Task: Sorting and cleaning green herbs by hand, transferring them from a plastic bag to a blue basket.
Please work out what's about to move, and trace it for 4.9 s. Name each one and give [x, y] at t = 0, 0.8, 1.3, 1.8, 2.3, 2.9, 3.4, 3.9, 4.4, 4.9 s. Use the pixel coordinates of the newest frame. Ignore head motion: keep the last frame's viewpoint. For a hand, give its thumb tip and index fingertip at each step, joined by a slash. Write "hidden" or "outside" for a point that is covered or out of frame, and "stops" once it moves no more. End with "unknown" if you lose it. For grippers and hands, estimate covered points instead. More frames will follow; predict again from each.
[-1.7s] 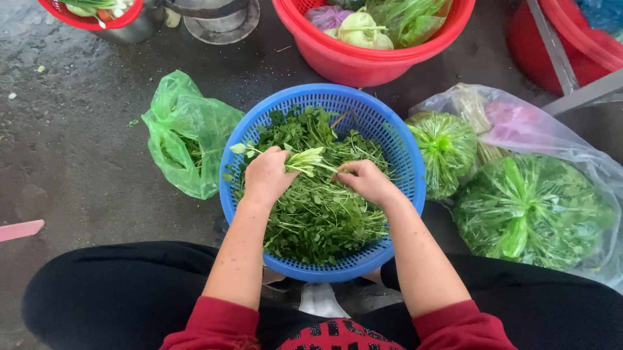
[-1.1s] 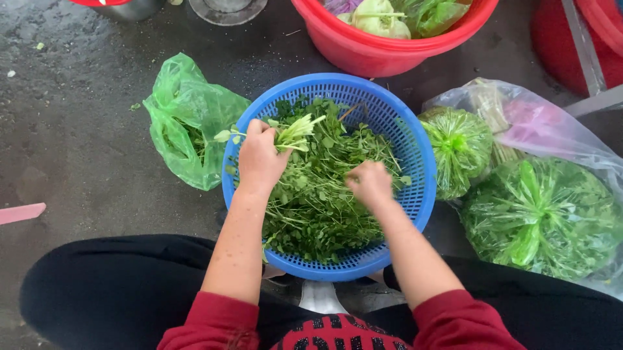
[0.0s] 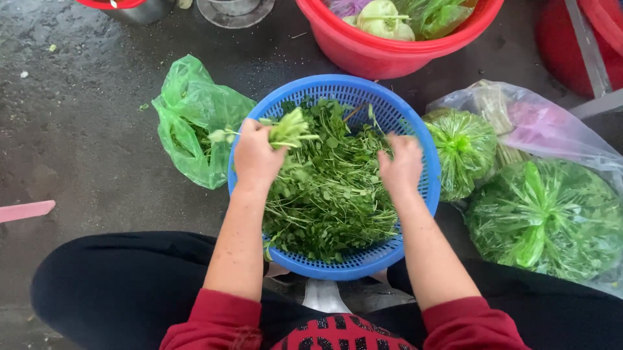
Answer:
thick bunch of green herbs: [283, 134] [297, 154] [327, 171] [316, 158] [272, 131] [268, 130] [326, 163] [333, 166] [305, 143] [283, 135]
left hand: [285, 143]/[275, 138] [301, 171]/[295, 162] [341, 184]/[336, 177] [321, 170]/[313, 164] [281, 140]/[271, 136] [274, 141]/[265, 137] [328, 177]/[324, 166] [331, 175]/[319, 180] [309, 157]/[297, 153] [293, 147]/[282, 143]
right hand: [381, 152]/[386, 140] [351, 170]/[348, 166] [367, 163]/[364, 158] [342, 163]/[339, 165] [359, 183]/[358, 178] [357, 187]/[353, 181] [376, 156]/[373, 152] [357, 169]/[352, 166] [404, 144]/[417, 140] [356, 183]/[356, 182]

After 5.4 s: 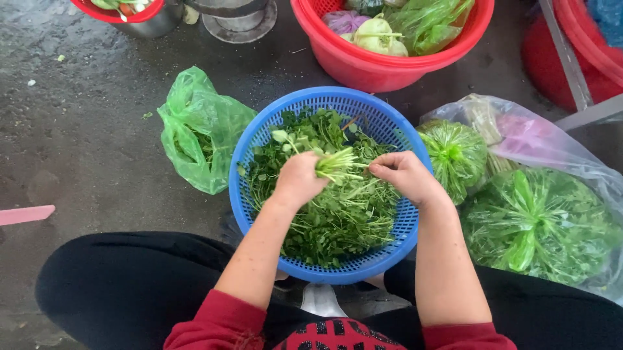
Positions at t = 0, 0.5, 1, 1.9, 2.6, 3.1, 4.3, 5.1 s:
thick bunch of green herbs: [329, 166] [308, 142] [233, 126] [276, 136] [324, 165] [267, 134] [270, 131] [291, 145]
left hand: [327, 174]/[328, 167] [312, 156]/[305, 148] [249, 124]/[250, 123] [286, 143]/[279, 135] [321, 173]/[315, 170] [275, 135]/[265, 137] [279, 139]/[272, 139] [300, 156]/[291, 158]
right hand: [374, 170]/[370, 171] [371, 158]/[368, 156] [409, 151]/[407, 152] [345, 194]/[344, 190] [355, 163]/[346, 163] [349, 203]/[343, 196] [348, 211]/[347, 208] [384, 171]/[380, 172]

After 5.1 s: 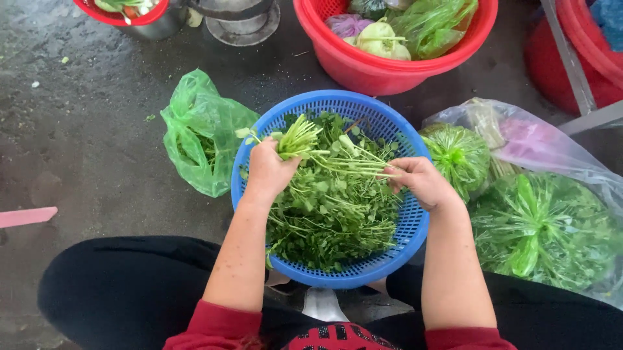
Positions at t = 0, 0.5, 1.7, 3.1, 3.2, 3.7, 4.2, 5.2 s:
thick bunch of green herbs: [293, 144] [306, 144] [352, 186] [343, 172] [346, 172] [328, 164] [337, 162] outside
left hand: [301, 154]/[292, 156] [295, 154]/[289, 151] [338, 203]/[332, 197] [337, 186]/[331, 183] [341, 187]/[333, 183] [324, 179]/[320, 170] [352, 167]/[343, 160] [60, 72]/[60, 62]
right hand: [385, 171]/[381, 171] [382, 197]/[380, 194] [366, 188]/[365, 178] [363, 174]/[356, 178] [363, 171]/[357, 171] [354, 208]/[355, 207] [378, 162]/[374, 154] [213, 140]/[198, 105]

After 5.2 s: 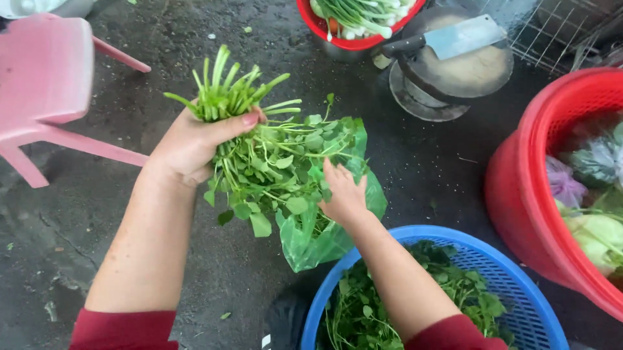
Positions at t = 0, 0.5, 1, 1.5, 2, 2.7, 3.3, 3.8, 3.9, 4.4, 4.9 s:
thick bunch of green herbs: hidden [316, 158] [317, 158] [351, 279] stops
green plastic bag: [326, 209] [334, 179] [324, 168] [324, 180] [355, 275] stops
small bunch of green herb sprigs: hidden hidden hidden hidden hidden hidden [415, 337] outside outside outside outside
left hand: [255, 123]/[254, 103] [319, 169]/[314, 161] [313, 180]/[290, 164] [308, 176]/[291, 155] [266, 246]/[273, 206] [385, 348]/[395, 303] [401, 345]/[409, 316] outside outside outside outside
right hand: [321, 203]/[326, 160] [393, 182]/[396, 170] [402, 164]/[410, 157] [407, 197]/[419, 172] outside outside outside outside outside outside outside

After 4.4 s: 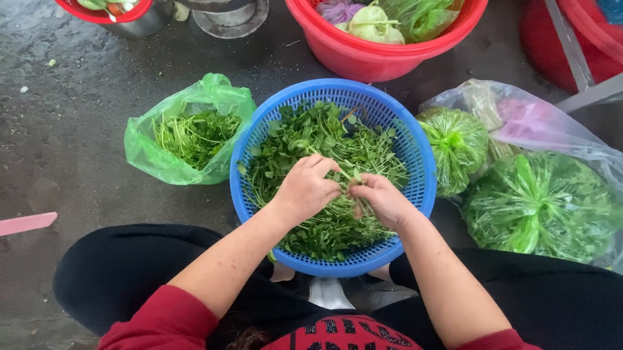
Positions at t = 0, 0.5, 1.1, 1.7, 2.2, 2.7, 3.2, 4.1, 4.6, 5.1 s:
small bunch of green herb sprigs: [341, 172] [343, 173] [345, 167] [292, 114] [269, 97] [259, 92] [267, 107] [327, 156] [293, 131] [317, 159]
left hand: [342, 192]/[335, 189] [327, 177]/[332, 162] [340, 164]/[331, 170] [290, 114]/[289, 120] [267, 99]/[265, 104] [256, 95]/[260, 102] [280, 104]/[275, 112] [326, 156]/[324, 164] [295, 133]/[289, 141] [320, 164]/[315, 166]
right hand: [349, 190]/[347, 189] [372, 192]/[368, 192] [355, 167]/[354, 167] [371, 234]/[377, 214] [390, 221]/[381, 212] [361, 197]/[362, 197] [351, 203]/[351, 202] [379, 160]/[375, 154] [330, 193]/[332, 191] [343, 174]/[345, 178]

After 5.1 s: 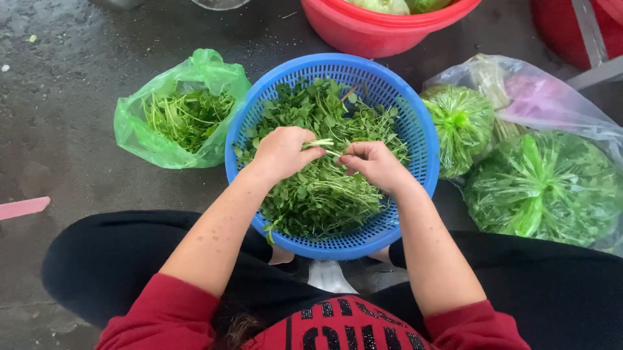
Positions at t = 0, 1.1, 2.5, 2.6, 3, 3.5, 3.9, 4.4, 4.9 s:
small bunch of green herb sprigs: [313, 145] [324, 147] [325, 150] [322, 146] [321, 151] [307, 132] [308, 145] [311, 165] [297, 144]
left hand: [316, 151]/[312, 153] [322, 150]/[318, 145] [326, 157]/[321, 156] [326, 153]/[321, 151] [326, 158]/[321, 157] [313, 141]/[312, 143] [307, 168]/[310, 150] [311, 175]/[311, 167] [310, 156]/[302, 156]
right hand: [342, 161]/[343, 165] [339, 180]/[335, 173] [346, 166]/[345, 168] [349, 172]/[347, 172] [352, 170]/[346, 173] [360, 167]/[366, 152] [345, 184]/[343, 177] [352, 189]/[344, 170] [350, 174]/[345, 172]

